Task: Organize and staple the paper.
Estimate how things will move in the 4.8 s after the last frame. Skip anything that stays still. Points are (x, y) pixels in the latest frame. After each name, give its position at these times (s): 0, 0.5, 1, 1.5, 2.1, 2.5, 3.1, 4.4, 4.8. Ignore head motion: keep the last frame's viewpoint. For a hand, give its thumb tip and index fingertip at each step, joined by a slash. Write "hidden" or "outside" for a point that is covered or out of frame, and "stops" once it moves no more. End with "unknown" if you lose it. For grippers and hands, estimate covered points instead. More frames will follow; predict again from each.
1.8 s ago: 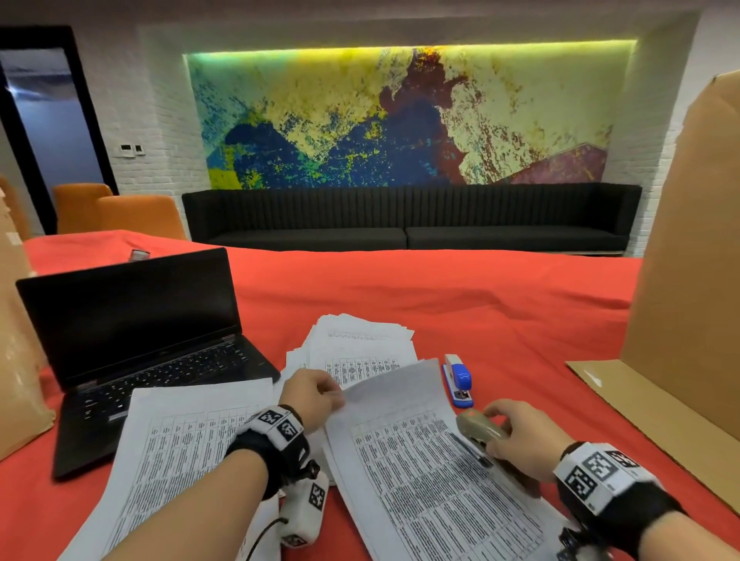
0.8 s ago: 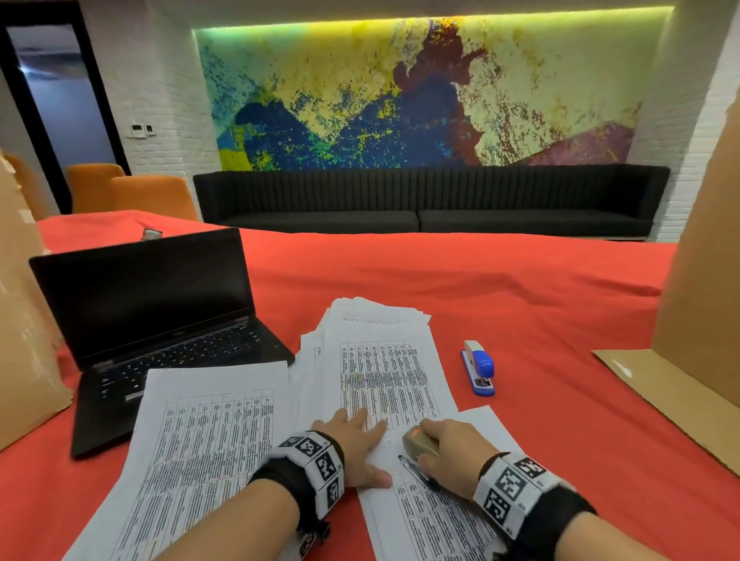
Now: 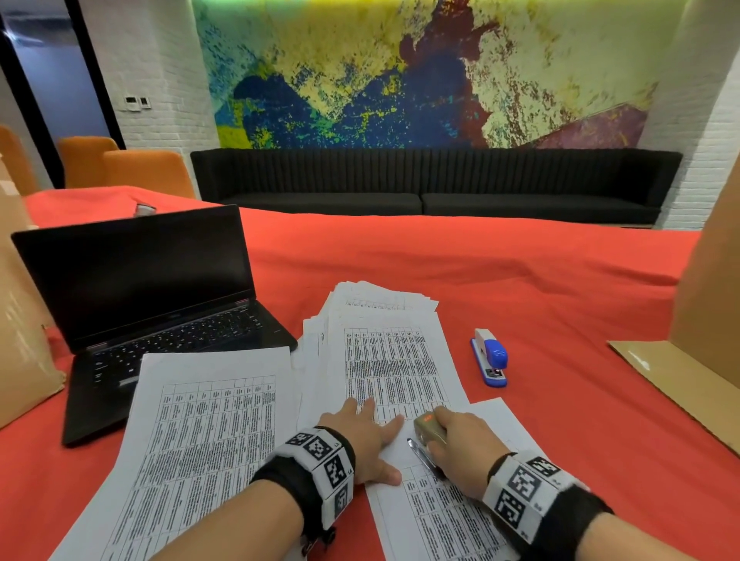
beige metal stapler: (432, 442) (421, 428) (497, 436) (453, 416) (473, 437) (474, 407) (501, 421) (379, 479) outside
set of printed sheets: (449, 504) (452, 508) (479, 515) (463, 504) (471, 505) (468, 506) (497, 504) (443, 527) (443, 527)
left hand: (400, 478)/(403, 413) (400, 478)/(397, 410) (427, 499)/(424, 415) (437, 500)/(433, 411) (439, 502)/(433, 414) (436, 503)/(427, 413) (473, 503)/(460, 415) (368, 524)/(378, 496) outside
right hand: (430, 437)/(431, 431) (419, 417)/(418, 427) (495, 429)/(497, 440) (455, 408)/(452, 402) (471, 432)/(468, 421) (469, 396)/(469, 395) (500, 416)/(503, 419) (349, 480)/(342, 465) outside

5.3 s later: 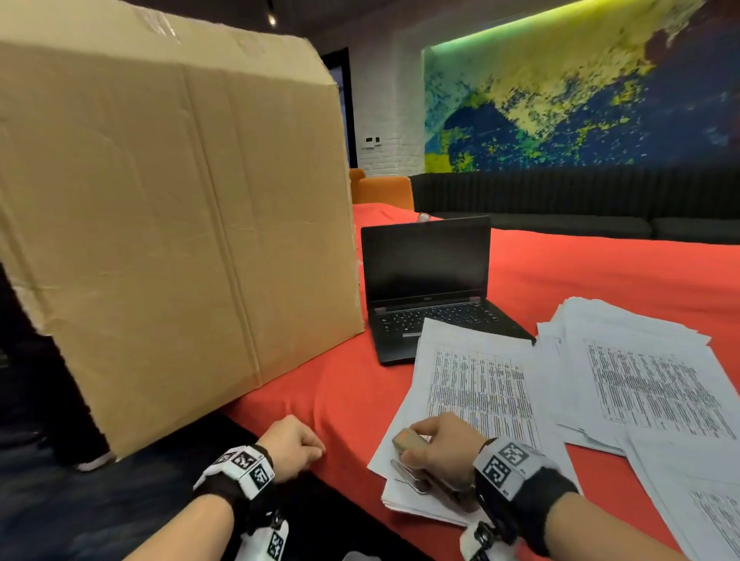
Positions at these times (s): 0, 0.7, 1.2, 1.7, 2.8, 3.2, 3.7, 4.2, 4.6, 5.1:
beige metal stapler: (425, 465) (658, 483) outside outside stops
set of printed sheets: (700, 503) (700, 503) outside outside outside outside outside (692, 373) (697, 364) outside
left hand: (321, 453)/(326, 456) (537, 419)/(539, 425) (734, 457)/(661, 417) (712, 459)/(707, 435) outside outside outside (616, 329)/(609, 319) (618, 332)/(626, 321) (695, 328)/(693, 313)
right hand: (406, 452)/(408, 454) (677, 439)/(676, 463) outside outside outside outside outside outside outside outside

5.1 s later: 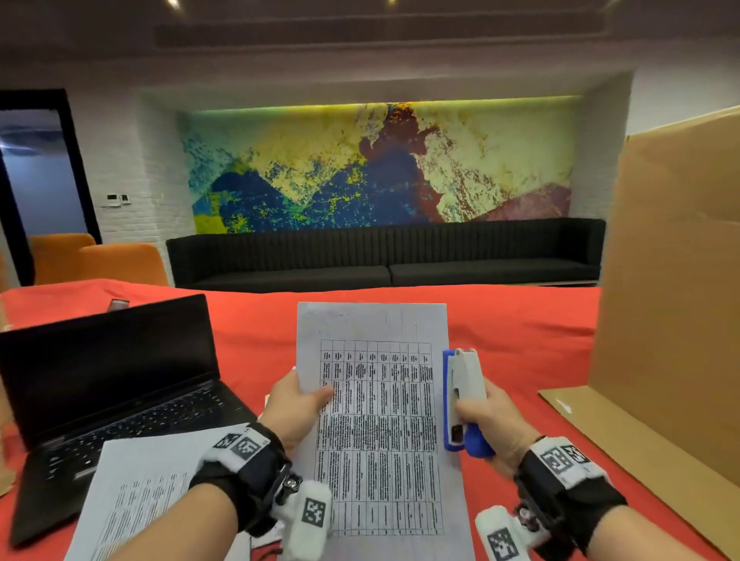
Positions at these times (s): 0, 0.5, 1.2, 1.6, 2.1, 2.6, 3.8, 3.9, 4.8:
beige metal stapler: (548, 463) (548, 463) (548, 463) (548, 463) (548, 463) (548, 463) (548, 463) (548, 463) (530, 478)
blue and white stapler: (465, 400) (468, 435) (485, 448) (526, 256) (359, 255) (376, 262) (388, 451) (417, 444) (452, 437)
set of printed sheets: (377, 434) (396, 441) (401, 449) (413, 454) (430, 467) (349, 486) (156, 514) stops
set of printed sheets: (344, 434) (344, 434) (344, 434) (344, 434) (344, 434) (344, 434) (344, 434) (344, 434) (393, 512)
left hand: (335, 389)/(332, 376) (355, 388)/(332, 375) (337, 372)/(338, 357) (350, 371)/(349, 354) (361, 376)/(366, 353) (285, 425)/(288, 420) (252, 436)/(257, 419) (301, 443)/(303, 427) (407, 490)/(393, 468)
right hand: (457, 414)/(443, 395) (458, 447)/(448, 416) (475, 477)/(465, 439) (483, 248)/(519, 227) (330, 258)/(365, 251) (356, 249)/(376, 249) (370, 445)/(386, 439) (401, 437)/(417, 435) (519, 449)/(529, 459)

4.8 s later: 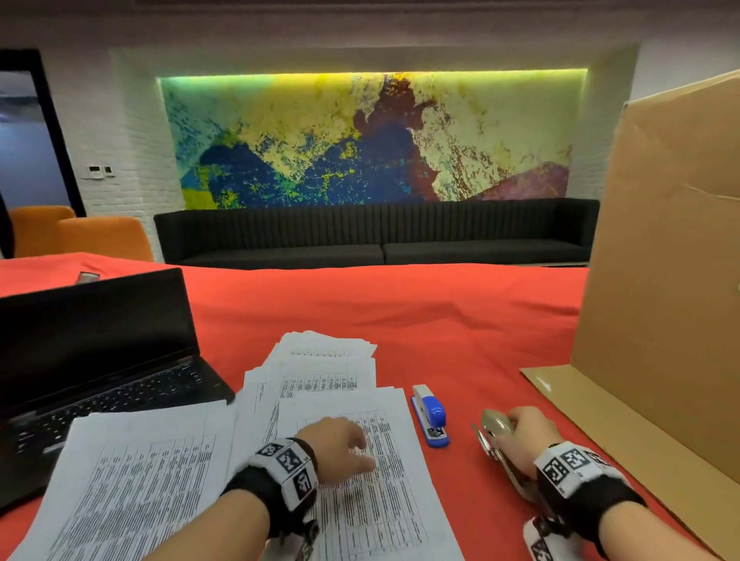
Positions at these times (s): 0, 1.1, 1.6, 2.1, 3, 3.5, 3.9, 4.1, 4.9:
beige metal stapler: (506, 452) (440, 460) (449, 439) (405, 423) (343, 458) (347, 461) (330, 439) (349, 429) (362, 444)
set of printed sheets: (364, 486) (352, 475) (365, 470) (360, 479) (325, 489) (321, 495) (318, 491) (319, 493) (340, 496)
left hand: (379, 464)/(367, 443) (295, 411)/(289, 414) (289, 387)/(281, 373) (298, 446)/(301, 424) (290, 474)/(284, 437) (292, 476)/(281, 439) (292, 477)/(279, 439) (290, 478)/(279, 437) (309, 495)/(319, 427)
right hand: (493, 425)/(503, 434) (417, 448)/(425, 459) (442, 462)/(421, 433) (382, 439)/(379, 400) (318, 438)/(324, 445) (313, 446)/(319, 446) (297, 416)/(299, 422) (316, 409)/(319, 419) (335, 425)/(340, 430)

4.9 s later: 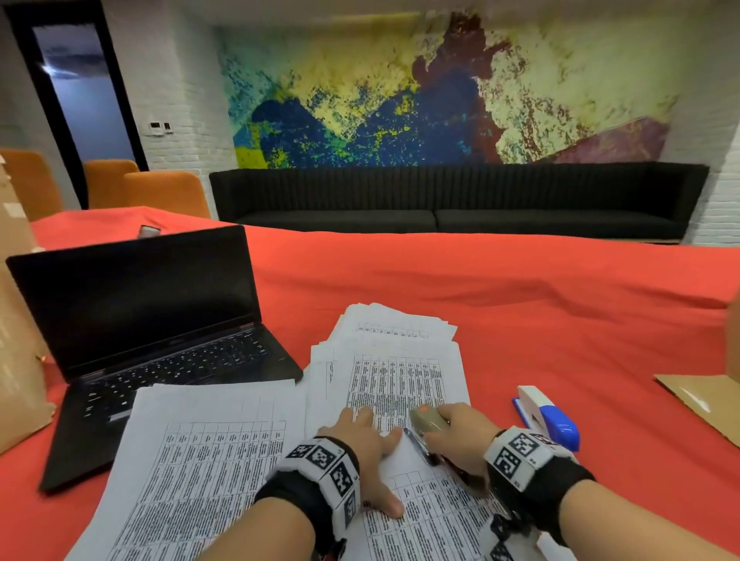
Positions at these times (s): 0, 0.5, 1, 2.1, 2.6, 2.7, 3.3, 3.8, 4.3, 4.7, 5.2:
beige metal stapler: (436, 437) (437, 450) (464, 463) outside outside outside outside outside hidden hidden hidden
blue and white stapler: (547, 421) (547, 421) (547, 421) (547, 421) (547, 421) (547, 421) (547, 421) (547, 421) (543, 430) (575, 408) (647, 464)
set of printed sheets: (434, 518) (426, 521) (429, 522) outside outside outside outside outside (461, 536) (476, 534) (509, 550)
left hand: (398, 514)/(401, 425) (396, 515)/(400, 427) (398, 499)/(388, 427) (351, 543)/(361, 555) outside outside outside (373, 476)/(367, 444) (389, 465)/(363, 429) (369, 467)/(364, 459) (370, 432)/(361, 423)
right hand: (425, 429)/(429, 434) (434, 436)/(438, 440) (438, 427)/(443, 443) outside/(367, 543) outside outside (282, 560)/outside (584, 473)/(624, 537) (529, 414)/(549, 426) (568, 434)/(562, 421) (678, 541)/(621, 492)

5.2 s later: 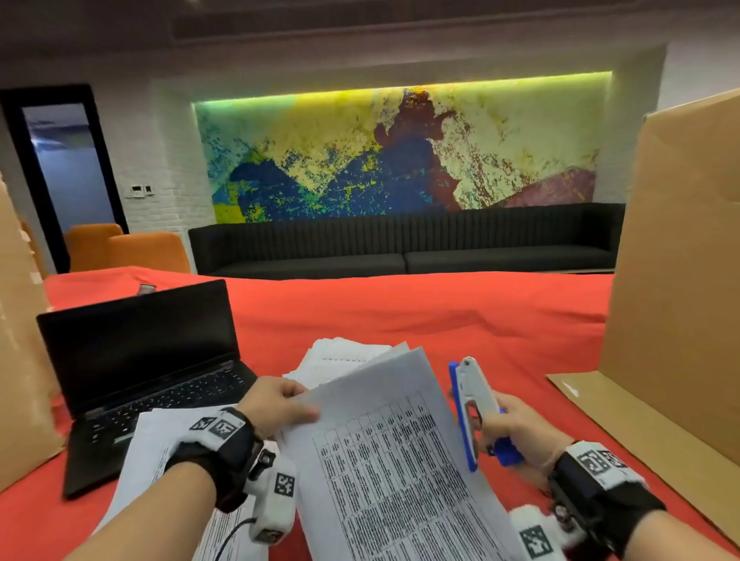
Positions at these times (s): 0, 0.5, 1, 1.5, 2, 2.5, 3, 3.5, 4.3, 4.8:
beige metal stapler: hidden (538, 498) (538, 498) (538, 498) (538, 498) (538, 498) hidden hidden hidden (515, 460)
blue and white stapler: (478, 411) (458, 400) (480, 365) (472, 372) (501, 243) (429, 232) (366, 251) (380, 378) (443, 417) (451, 417)
set of printed sheets: (395, 468) (399, 458) (412, 419) (413, 426) (400, 422) (398, 437) (415, 464) (243, 491) (204, 471) (187, 487)
set of printed sheets: (345, 403) (345, 403) (345, 403) (345, 403) (345, 403) (345, 403) (345, 403) (345, 403) (345, 403) (355, 418)
left hand: (317, 417)/(311, 411) (316, 362)/(307, 349) (360, 321)/(331, 305) (351, 343)/(337, 326) (344, 344)/(343, 322) (351, 348)/(345, 331) (363, 364)/(356, 350) (200, 421)/(196, 416) (273, 485)/(279, 435) (354, 460)/(347, 472)
right hand: (484, 447)/(469, 432) (466, 428)/(458, 409) (485, 399)/(465, 364) (474, 399)/(460, 365) (462, 247)/(503, 223) (396, 232)/(431, 208) (340, 256)/(372, 260) (360, 364)/(374, 378) (424, 390)/(436, 381) (488, 441)/(499, 433)

